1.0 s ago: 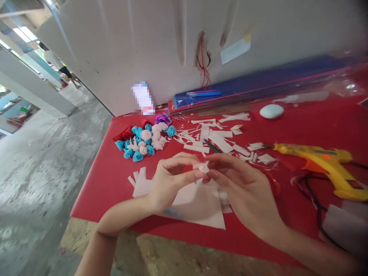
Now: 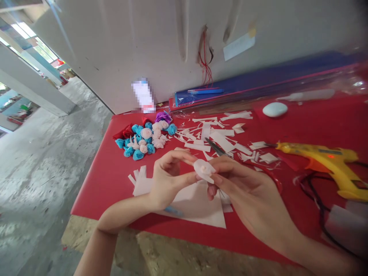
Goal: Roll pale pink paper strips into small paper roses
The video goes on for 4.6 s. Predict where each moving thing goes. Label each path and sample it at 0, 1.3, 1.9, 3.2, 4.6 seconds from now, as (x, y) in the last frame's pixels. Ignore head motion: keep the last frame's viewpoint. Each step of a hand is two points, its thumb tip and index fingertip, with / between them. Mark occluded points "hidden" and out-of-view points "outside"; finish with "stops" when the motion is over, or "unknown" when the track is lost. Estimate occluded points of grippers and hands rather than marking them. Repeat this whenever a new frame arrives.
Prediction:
small pale pink paper rose: (204, 169) (202, 178) (199, 180) (193, 188) (202, 180)
left hand: (204, 176)/(193, 162) (208, 185)/(195, 162) (205, 189)/(197, 173) (198, 197)/(214, 186) (207, 193)/(208, 160)
right hand: (209, 175)/(209, 177) (207, 185)/(210, 187) (205, 188)/(209, 189) (204, 190)/(197, 191) (206, 181)/(207, 187)

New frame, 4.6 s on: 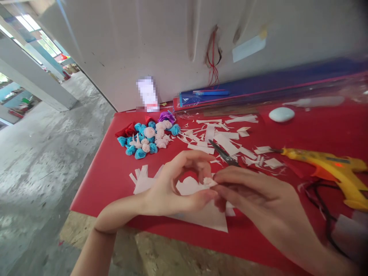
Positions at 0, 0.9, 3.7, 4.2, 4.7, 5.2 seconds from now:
small pale pink paper rose: (209, 182) (216, 181) (216, 198) (218, 211) (219, 223) (226, 208)
left hand: (214, 196)/(216, 162) (219, 188)/(206, 182) (206, 189)/(209, 188) (208, 190)/(220, 199) (223, 199)/(221, 207) (225, 205)/(219, 201)
right hand: (212, 184)/(213, 189) (217, 189)/(219, 188) (215, 202)/(220, 206) (226, 217)/(223, 219) (215, 223)/(226, 232) (224, 210)/(223, 206)

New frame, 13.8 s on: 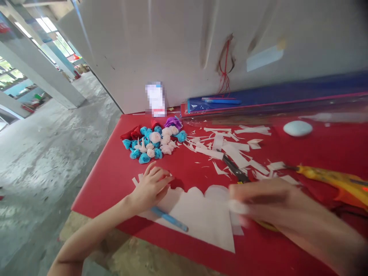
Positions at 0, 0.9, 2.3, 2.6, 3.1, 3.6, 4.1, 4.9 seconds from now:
small pale pink paper rose: hidden hidden hidden hidden (206, 214) (207, 224) (234, 195) (215, 211)
pale pink paper petal: hidden hidden hidden (165, 181) (192, 196) (209, 204) (209, 189) (217, 196)
left hand: (168, 183)/(175, 180) (168, 186)/(168, 189) (162, 184)/(165, 186) (159, 178)/(159, 180) (189, 193)/(185, 194) (220, 213)/(196, 205) (202, 187)/(197, 188) (188, 184)/(206, 190)

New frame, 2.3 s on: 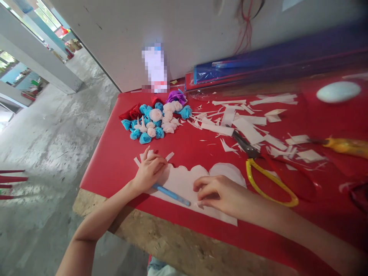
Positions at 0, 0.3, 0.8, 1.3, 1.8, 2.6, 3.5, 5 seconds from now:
small pale pink paper rose: hidden hidden (210, 191) (212, 202) (248, 170) (221, 188) hidden hidden
pale pink paper petal: hidden (166, 160) (195, 173) (215, 181) (215, 165) (225, 172) (229, 172) (228, 170)
left hand: (164, 163)/(167, 165) (159, 157)/(160, 159) (192, 170)/(187, 172) (229, 191)/(199, 182) (207, 162)/(201, 164) (190, 161)/(213, 166) (205, 183)/(220, 173) (208, 189)/(228, 179)
right hand: (200, 200)/(198, 207) (200, 200)/(199, 208) (216, 186)/(208, 191) (223, 197)/(211, 198) (245, 176)/(242, 168) (229, 186)/(221, 186) (246, 185)/(249, 191) (243, 193)/(246, 200)

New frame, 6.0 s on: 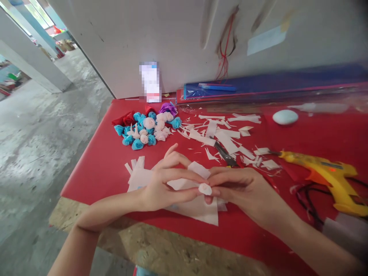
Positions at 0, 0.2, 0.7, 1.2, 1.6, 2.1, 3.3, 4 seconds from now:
small pale pink paper rose: (205, 189) (204, 190) (204, 203) (208, 243) (205, 226) (211, 222) (200, 201) (199, 194)
pale pink paper petal: (198, 170) (197, 173) (198, 182) (215, 217) (220, 205) (204, 183) (208, 197) (202, 186)
left hand: (205, 189)/(203, 183) (203, 191)/(200, 187) (208, 203)/(201, 198) (208, 232)/(207, 231) (209, 230)/(212, 224) (205, 201)/(203, 188) (208, 206)/(200, 208) (203, 194)/(192, 202)
right hand: (204, 192)/(203, 192) (201, 192)/(203, 193) (208, 202)/(204, 205) (210, 241)/(207, 238) (202, 220)/(206, 227) (215, 218)/(212, 219) (201, 205)/(203, 211) (207, 193)/(201, 201)

